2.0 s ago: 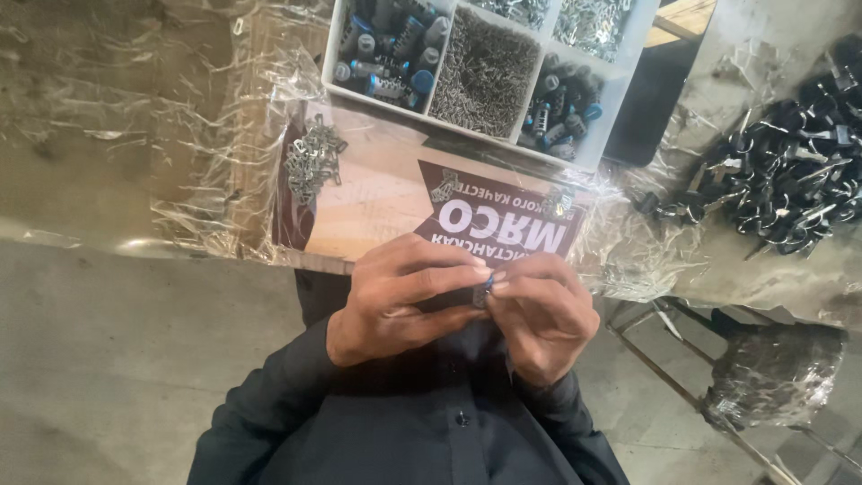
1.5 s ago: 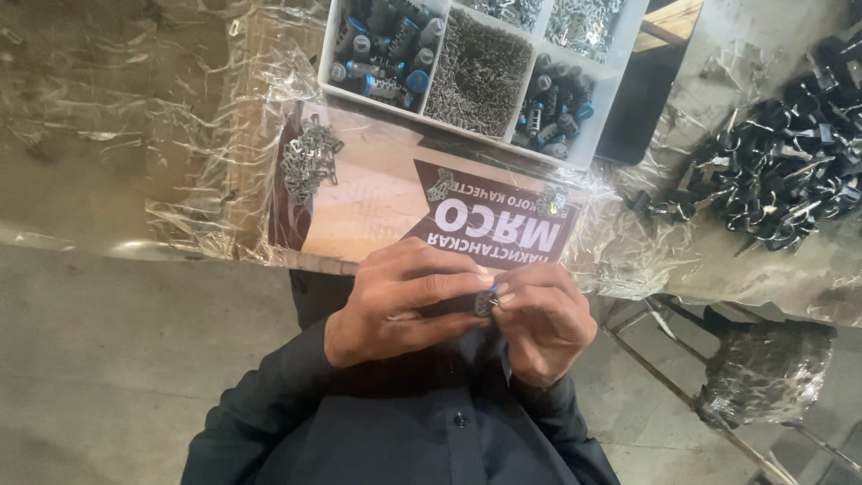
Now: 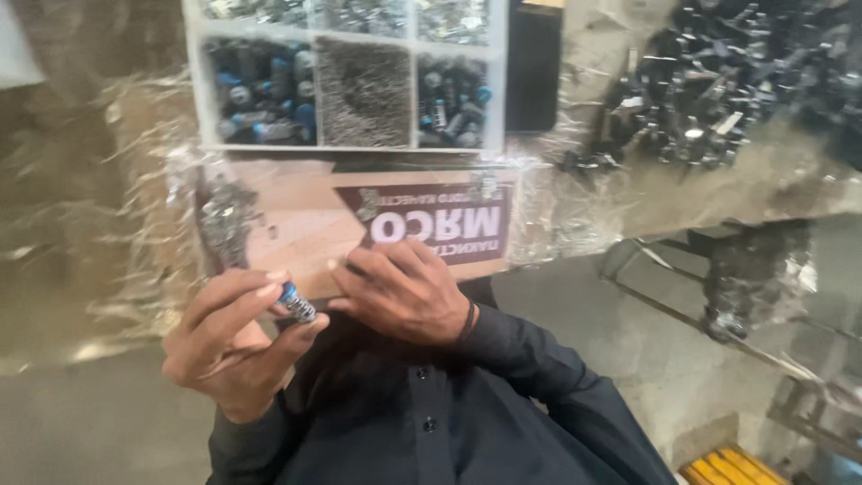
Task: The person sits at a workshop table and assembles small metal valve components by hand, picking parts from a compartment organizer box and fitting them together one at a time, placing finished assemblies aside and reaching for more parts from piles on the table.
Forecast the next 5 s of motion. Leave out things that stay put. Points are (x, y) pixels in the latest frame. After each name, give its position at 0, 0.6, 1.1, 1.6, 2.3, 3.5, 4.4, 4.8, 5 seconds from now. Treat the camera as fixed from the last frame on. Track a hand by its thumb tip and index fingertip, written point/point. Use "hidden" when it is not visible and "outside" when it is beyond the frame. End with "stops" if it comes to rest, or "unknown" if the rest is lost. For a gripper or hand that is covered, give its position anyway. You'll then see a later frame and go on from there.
small grey slotted cylinder with blue cap: (296, 303) (253, 306) (387, 305) (408, 302) (424, 300) (434, 292) (443, 295) (445, 300) (426, 306)
left hand: (320, 317)/(265, 289) (282, 315)/(222, 296) (391, 321)/(368, 280) (416, 321)/(392, 279) (429, 321)/(417, 283) (438, 314)/(428, 271) (443, 312)/(434, 272) (446, 319)/(439, 281) (427, 326)/(410, 286)
right hand: (342, 301)/(341, 269) (307, 304)/(299, 244) (411, 324)/(409, 318) (452, 291)/(458, 290) (438, 304)/(442, 291) (446, 288)/(457, 254) (456, 292)/(457, 291) (458, 301)/(450, 272) (426, 288)/(422, 256)

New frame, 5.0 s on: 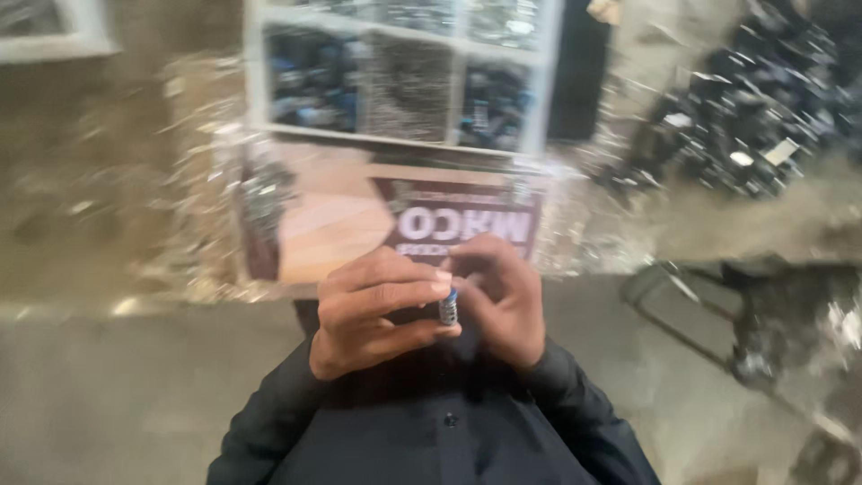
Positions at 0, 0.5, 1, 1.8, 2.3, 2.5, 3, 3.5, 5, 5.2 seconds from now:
small grey slotted cylinder with blue cap: (448, 306) (248, 306) (393, 293) (339, 257) (412, 290) (420, 284) (424, 293) (422, 285) (339, 279) (353, 280)
left hand: (447, 327)/(436, 284) (283, 318)/(221, 292) (403, 314)/(376, 269) (352, 281)/(318, 238) (416, 315)/(400, 266) (422, 310)/(406, 262) (427, 313)/(408, 268) (429, 301)/(408, 268) (358, 296)/(321, 261) (369, 300)/(332, 263)
right hand: (449, 289)/(449, 257) (327, 272)/(325, 203) (417, 297)/(415, 292) (410, 285)/(410, 262) (431, 313)/(432, 307) (440, 300)/(446, 283) (442, 292)/(445, 287) (443, 294)/(450, 265) (358, 281)/(357, 214) (352, 267)/(348, 200)

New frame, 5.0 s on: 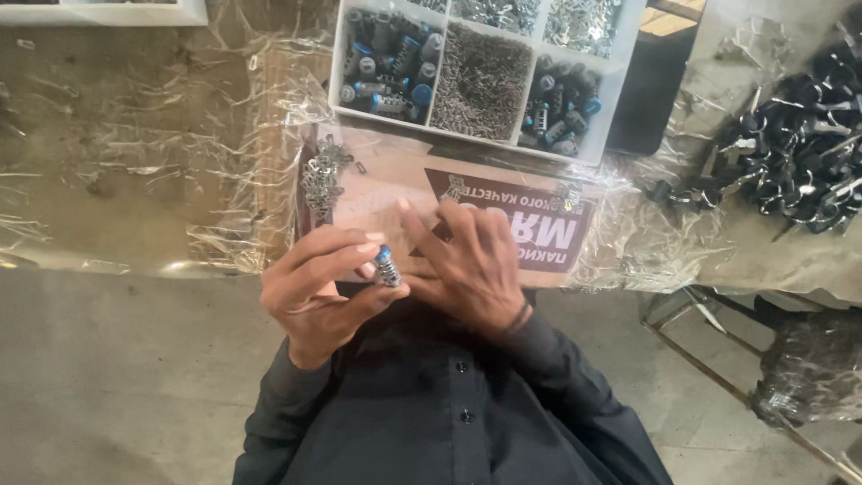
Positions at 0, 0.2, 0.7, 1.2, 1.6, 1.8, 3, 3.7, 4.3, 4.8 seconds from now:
small grey slotted cylinder with blue cap: (387, 267) (399, 270) (404, 276) (467, 282) (473, 284) (471, 283) (439, 274) (472, 294) (484, 303) (491, 300)
left hand: (402, 286)/(372, 247) (411, 292)/(383, 251) (418, 295)/(391, 255) (468, 301)/(458, 260) (472, 301)/(465, 264) (469, 302)/(464, 265) (449, 297)/(429, 254) (475, 312)/(465, 271) (483, 320)/(475, 279) (488, 313)/(504, 278)
right hand: (397, 272)/(406, 206) (394, 257)/(401, 191) (436, 298)/(424, 281) (498, 286)/(504, 282) (481, 287)/(491, 286) (480, 296)/(483, 274) (474, 289)/(493, 248) (494, 312)/(501, 303) (498, 313)/(503, 306) (504, 299)/(510, 283)

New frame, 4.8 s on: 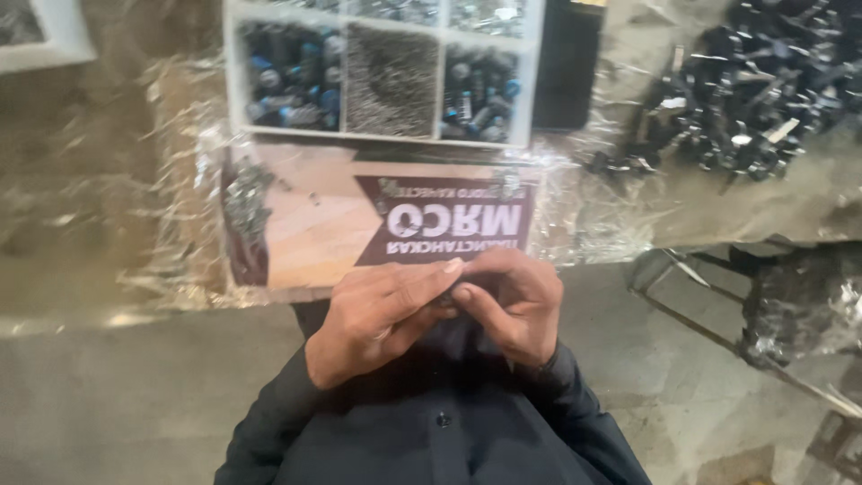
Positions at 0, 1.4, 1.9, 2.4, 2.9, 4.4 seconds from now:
small grey slotted cylinder with blue cap: (448, 295) (449, 261) (412, 259) hidden hidden (384, 150)
left hand: (446, 309)/(452, 272) (429, 274)/(434, 251) (399, 267)/(390, 244) (333, 209)/(253, 161) (284, 169)/(186, 114) (387, 168)/(373, 128)
right hand: (464, 291)/(468, 274) (467, 260)/(469, 246) (452, 262)/(446, 242) (513, 195)/(510, 132) (464, 237)/(460, 224) (411, 162)/(403, 144)

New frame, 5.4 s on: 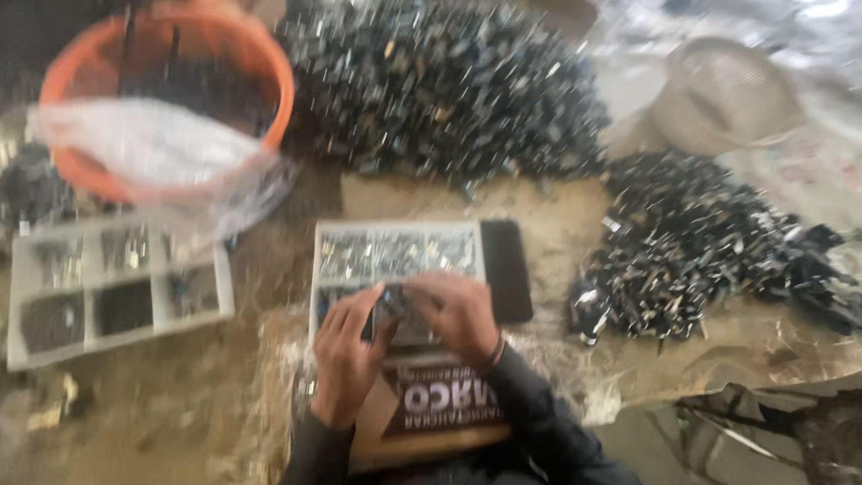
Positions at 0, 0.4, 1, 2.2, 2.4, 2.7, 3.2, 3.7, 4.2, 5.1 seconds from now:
small grey slotted cylinder with blue cap: (393, 302) (395, 311) (396, 312) (392, 320) (394, 317) (398, 314) (390, 311) stops
right hand: (411, 293)/(410, 283) (411, 301)/(410, 301) (409, 306)/(407, 309) (411, 306)/(408, 310) (410, 312)/(409, 312) (412, 309)/(411, 298) (404, 310)/(401, 294) (401, 300)/(399, 291) (403, 307)/(403, 294) (407, 312)/(402, 304)

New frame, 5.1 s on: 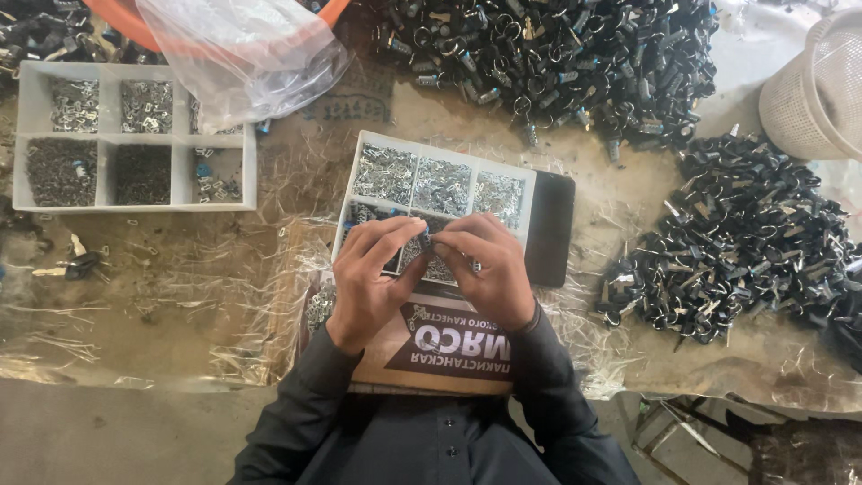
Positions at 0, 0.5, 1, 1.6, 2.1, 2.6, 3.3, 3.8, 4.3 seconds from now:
left hand: (423, 256)/(418, 224) (423, 258)/(428, 230) (424, 255)/(418, 222) (431, 252)/(423, 222) (429, 255)/(425, 223) (430, 255)/(424, 222) (431, 254)/(425, 221) (438, 254)/(433, 222) (438, 258)/(436, 225)
right hand: (441, 249)/(438, 239) (441, 256)/(440, 244) (443, 232)/(443, 223) (444, 239)/(442, 232) (447, 236)/(451, 223) (446, 239)/(445, 233) (450, 235)/(449, 226) (453, 242)/(453, 238) (451, 243)/(451, 236)

